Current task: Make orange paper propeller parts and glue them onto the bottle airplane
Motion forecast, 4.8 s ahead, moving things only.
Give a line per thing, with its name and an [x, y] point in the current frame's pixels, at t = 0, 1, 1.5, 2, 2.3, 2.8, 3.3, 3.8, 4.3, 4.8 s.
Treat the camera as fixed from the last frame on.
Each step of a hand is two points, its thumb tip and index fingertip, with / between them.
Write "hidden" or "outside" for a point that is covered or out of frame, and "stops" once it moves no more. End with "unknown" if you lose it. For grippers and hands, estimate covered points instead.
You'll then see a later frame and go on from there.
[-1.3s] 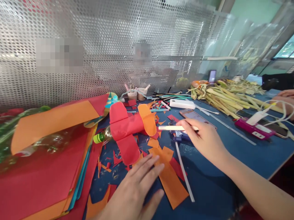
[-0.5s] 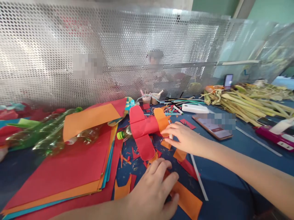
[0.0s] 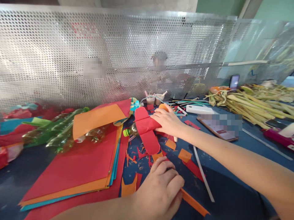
orange paper strip: [189, 199] [174, 160] [139, 128] [139, 128] [145, 129] [158, 141] [160, 142] [156, 139] stops
yellow and red handled scissors: hidden [164, 126] [159, 127] [169, 112] [173, 114] [188, 130] [191, 155] [189, 161] [189, 159] [187, 158]
bottle airplane with red wings: [146, 125] [136, 122] stops
left hand: [177, 188]/[184, 188] [168, 159]/[172, 165] [142, 124]/[141, 125] [141, 124]/[141, 124] [147, 126]/[146, 128] [159, 136]/[159, 137] [160, 136]/[160, 131] [157, 132]/[157, 124] stops
right hand: [154, 127]/[150, 116] [166, 114]/[167, 114] [157, 123]/[157, 121] [165, 111]/[163, 113] [168, 115]/[166, 118] [186, 120]/[182, 139] [190, 156]/[185, 175] [185, 170]/[180, 170] [182, 165]/[182, 167] [185, 169]/[188, 167]

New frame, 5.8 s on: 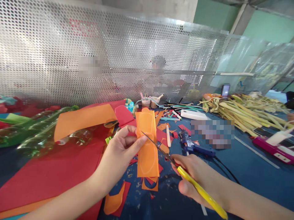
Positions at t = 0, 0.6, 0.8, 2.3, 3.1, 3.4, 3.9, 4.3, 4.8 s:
orange paper strip: [147, 144] [147, 144] [148, 144] [153, 150] [152, 151] [153, 152] [153, 151] [152, 149] [151, 149]
left hand: [148, 136]/[140, 136] [146, 135]/[140, 138] [146, 135]/[139, 139] [158, 148]/[157, 149] [158, 147]/[157, 148] [158, 149]/[157, 148] [156, 146]/[157, 146] [155, 145]/[157, 143] [153, 140]/[155, 135]
right hand: [176, 185]/[183, 177] [176, 184]/[183, 178] [176, 183]/[183, 178] [184, 177]/[169, 180] [184, 175]/[184, 185] [183, 175]/[186, 188] [183, 179]/[180, 185] [183, 178]/[178, 183] [177, 181]/[179, 182]

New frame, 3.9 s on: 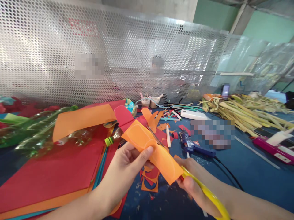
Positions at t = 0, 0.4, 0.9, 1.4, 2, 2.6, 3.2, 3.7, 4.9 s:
orange paper strip: [153, 152] [152, 150] [150, 149] [150, 150] [150, 152] [151, 156] [151, 157] [150, 158] [152, 164]
yellow and red handled scissors: [185, 171] [183, 171] [182, 171] [182, 172] [181, 171] [181, 173] [182, 173] [181, 173] [181, 176]
left hand: [156, 147]/[157, 147] [155, 145]/[156, 144] [152, 141]/[155, 136] [151, 141]/[154, 135] [152, 140]/[157, 140] [156, 142]/[162, 141] [156, 142]/[162, 141] [154, 142]/[159, 142] [155, 146]/[162, 148]
right hand: [183, 180]/[180, 186] [183, 179]/[178, 184] [177, 183]/[179, 183] [178, 183]/[178, 183] [186, 188]/[174, 178] [189, 194]/[172, 180] [188, 193]/[176, 181] [186, 192]/[170, 180] [192, 208]/[166, 179]

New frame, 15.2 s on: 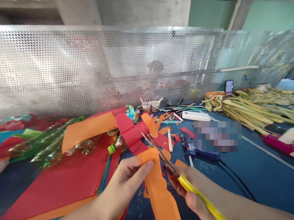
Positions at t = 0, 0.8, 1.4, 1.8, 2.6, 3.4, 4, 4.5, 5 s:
orange paper strip: [157, 186] [144, 183] [141, 184] [139, 185] [137, 179] [130, 179] [130, 174] [141, 157] hidden
yellow and red handled scissors: [181, 180] [179, 178] [178, 179] [178, 178] [180, 176] [181, 177] [181, 176] [180, 169] hidden
left hand: [159, 162]/[160, 178] [152, 152]/[152, 168] [151, 153]/[152, 167] [151, 153]/[151, 164] [151, 150]/[153, 158] [151, 151]/[149, 161] [149, 150]/[149, 158] [139, 142]/[136, 144] [162, 178]/[155, 187]
right hand: [183, 195]/[160, 186] [180, 195]/[170, 191] [177, 200]/[172, 192] [177, 194]/[178, 192] [173, 185]/[184, 190] [176, 186]/[185, 189] [177, 183]/[187, 188] [173, 172]/[186, 184] unknown

